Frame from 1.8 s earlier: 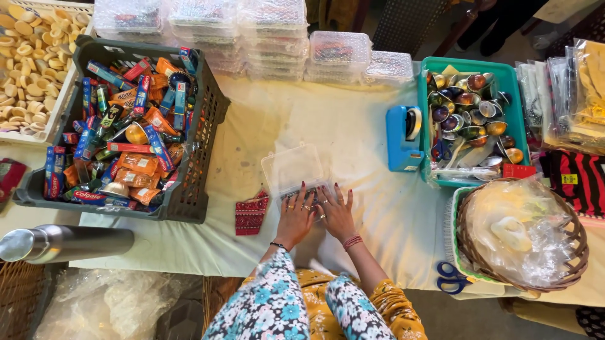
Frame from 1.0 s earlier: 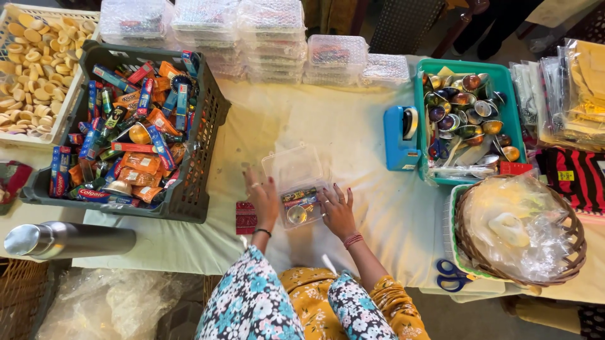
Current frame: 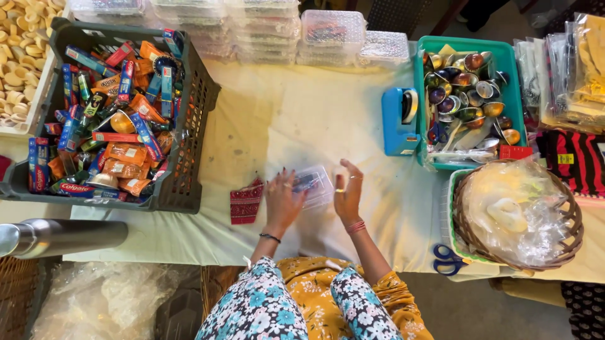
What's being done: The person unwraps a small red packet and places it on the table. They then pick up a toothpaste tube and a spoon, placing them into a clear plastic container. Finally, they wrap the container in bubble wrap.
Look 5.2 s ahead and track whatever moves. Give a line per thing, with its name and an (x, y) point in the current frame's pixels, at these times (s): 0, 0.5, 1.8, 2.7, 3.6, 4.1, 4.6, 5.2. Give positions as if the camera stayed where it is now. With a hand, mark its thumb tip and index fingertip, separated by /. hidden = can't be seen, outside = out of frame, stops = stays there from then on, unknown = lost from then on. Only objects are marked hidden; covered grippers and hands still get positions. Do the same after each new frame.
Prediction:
clear plastic container: (310, 187) (304, 186) (315, 198) (320, 198) (328, 166) stops
bubble wrap sheet: hidden hidden hidden hidden (110, 304) (115, 297) (119, 300) (147, 278)
crumpled bunch of plastic wrap: (128, 291) (128, 291) (128, 291) (128, 291) (128, 291) (116, 295) (121, 298) (124, 294)
left hand: (302, 189)/(291, 174) (305, 200)/(296, 178) (308, 196)/(292, 182) (303, 197)/(301, 184) (169, 281)/(154, 276) (150, 293)/(138, 298) (97, 331)/(99, 336) (112, 300)/(121, 288)
right hand: (338, 174)/(344, 161) (317, 193)/(318, 173) (328, 210)/(339, 187) (327, 209)/(339, 188) (341, 199)/(342, 176) (342, 202)/(343, 179) (343, 202)/(345, 179) (330, 202)/(340, 175)

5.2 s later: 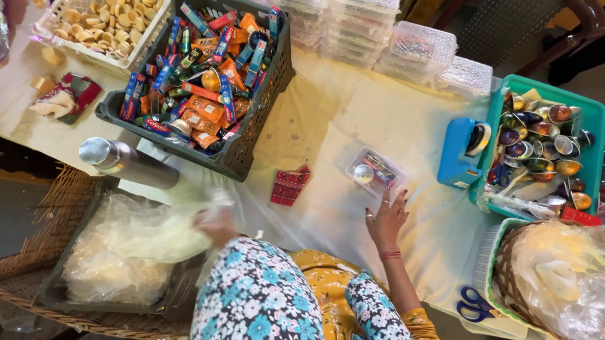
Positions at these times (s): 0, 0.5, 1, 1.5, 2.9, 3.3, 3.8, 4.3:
bubble wrap sheet: (184, 227) (264, 208) (284, 217) (329, 193) (352, 190) (353, 186) (354, 187) (374, 168)
crumpled bunch of plastic wrap: (165, 233) (233, 202) (218, 206) (179, 219) (175, 242) stops
left hand: (152, 237)/(160, 229) (275, 222)/(252, 201) (281, 225)/(256, 195) (173, 237)/(164, 224) (350, 210)/(353, 190) (343, 206)/(341, 204) (355, 203)/(359, 194) (370, 190)/(353, 167)
right hand: (367, 210)/(385, 186) (321, 211)/(316, 203) (318, 219)/(315, 211) (384, 198)/(384, 195) (391, 209)/(395, 190) (402, 205)/(413, 191) (392, 200)/(390, 192) (395, 182)/(402, 171)

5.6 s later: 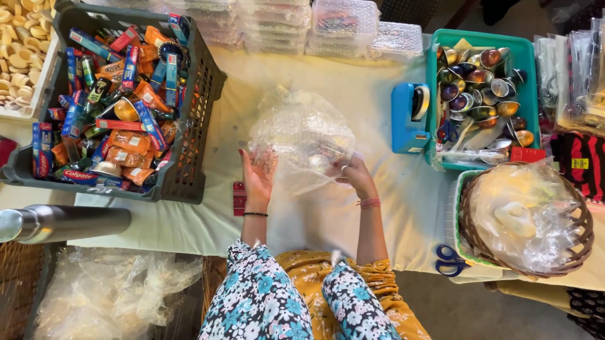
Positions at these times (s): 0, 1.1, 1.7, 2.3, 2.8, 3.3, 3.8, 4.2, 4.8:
bubble wrap sheet: (301, 140) (299, 134) (295, 138) (303, 181) (286, 188) (302, 177) (304, 175) (303, 178) (285, 168)
left hand: (246, 152)/(259, 145) (275, 177)/(271, 184) (320, 179)/(300, 148) (322, 232)/(333, 233) (314, 249)/(316, 246) (270, 217)/(268, 218) (301, 228)/(306, 207) (287, 174)/(267, 160) (254, 152)/(252, 160)
right hand: (340, 171)/(333, 163) (357, 157)/(352, 156) (348, 175)/(343, 163) (353, 162)/(348, 157) (308, 162)/(322, 145) (357, 148)/(354, 149) (352, 144)/(352, 137) (366, 138)/(333, 135) (373, 146)/(358, 141)

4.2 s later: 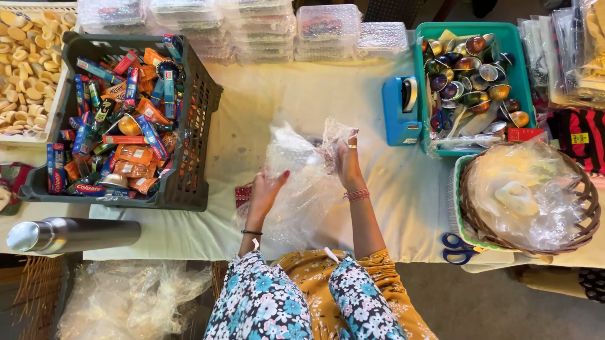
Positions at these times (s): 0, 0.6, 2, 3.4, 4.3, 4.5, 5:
clear plastic container: (327, 157) (327, 157) (333, 156) (312, 168) (310, 164) (315, 159) (315, 159)
bubble wrap sheet: (301, 178) (283, 170) (274, 156) (302, 175) (304, 173) stops
left hand: (284, 175)/(265, 164) (252, 156)/(251, 165) (304, 158)/(288, 140) (343, 209)/(335, 193) (336, 218)/(331, 197) (336, 228)/(336, 210) (340, 228)/(340, 206)
right hand: (357, 134)/(326, 135) (368, 143)/(352, 139) (347, 163)/(360, 139) (329, 163)/(324, 178) (337, 170)/(331, 174) (336, 163)/(332, 163) (339, 162)/(335, 164)

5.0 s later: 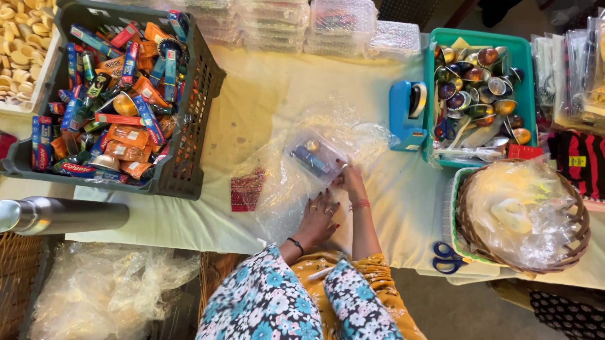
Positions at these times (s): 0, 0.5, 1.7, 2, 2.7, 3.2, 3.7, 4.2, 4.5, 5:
clear plastic container: (318, 157) (313, 155) (330, 154) (331, 150) (329, 157) stops
bubble wrap sheet: (307, 168) (306, 168) (328, 164) (329, 162) (326, 167) (325, 165) stops
left hand: (336, 228)/(338, 206) (287, 207)/(269, 194) (300, 222)/(314, 200) (297, 221)/(309, 208) (295, 210)/(290, 206) (296, 206)/(297, 211) (296, 186)/(281, 168) (347, 188)/(339, 151) (340, 195)/(339, 152) (338, 195)/(336, 154)
right hand: (340, 162)/(335, 163) (312, 169)/(337, 151) (335, 176)/(333, 156) (334, 173)/(335, 156) (338, 179)/(335, 161) (338, 177)/(336, 160) (337, 182)/(335, 162) (348, 199)/(364, 169) (370, 155)/(375, 145) (351, 122)/(362, 103)

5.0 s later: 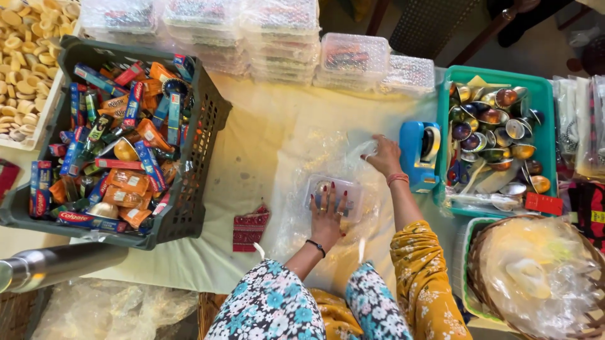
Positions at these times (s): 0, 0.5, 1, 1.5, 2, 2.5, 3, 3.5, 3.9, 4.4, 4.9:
clear plastic container: (334, 196) (342, 199) (342, 207) (341, 206) (342, 204) (344, 202) (343, 202) (343, 200) (341, 197) (343, 201) (339, 203)
bubble wrap sheet: (331, 196) (329, 212) (333, 218) (330, 220) (331, 220) (334, 220) (334, 221) (334, 220) (330, 213) (333, 217) (330, 218)
left hand: (345, 234)/(344, 193) (349, 233)/(344, 203) (331, 223)/(328, 207) (311, 201)/(326, 189) (307, 204)/(320, 197) (323, 223)/(325, 215) (326, 230)/(333, 208) (327, 231)/(330, 213) (307, 167)/(296, 162) (307, 171)/(305, 178) (301, 165)/(300, 180)
right hand: (360, 157)/(373, 136) (353, 211)/(352, 207) (354, 221)/(352, 216) (349, 224)/(353, 207) (350, 221)/(350, 215) (349, 229)/(346, 214) (352, 231)/(343, 212) (351, 232)/(338, 213) (352, 232)/(338, 211) (347, 231)/(329, 211) (348, 233)/(328, 214)

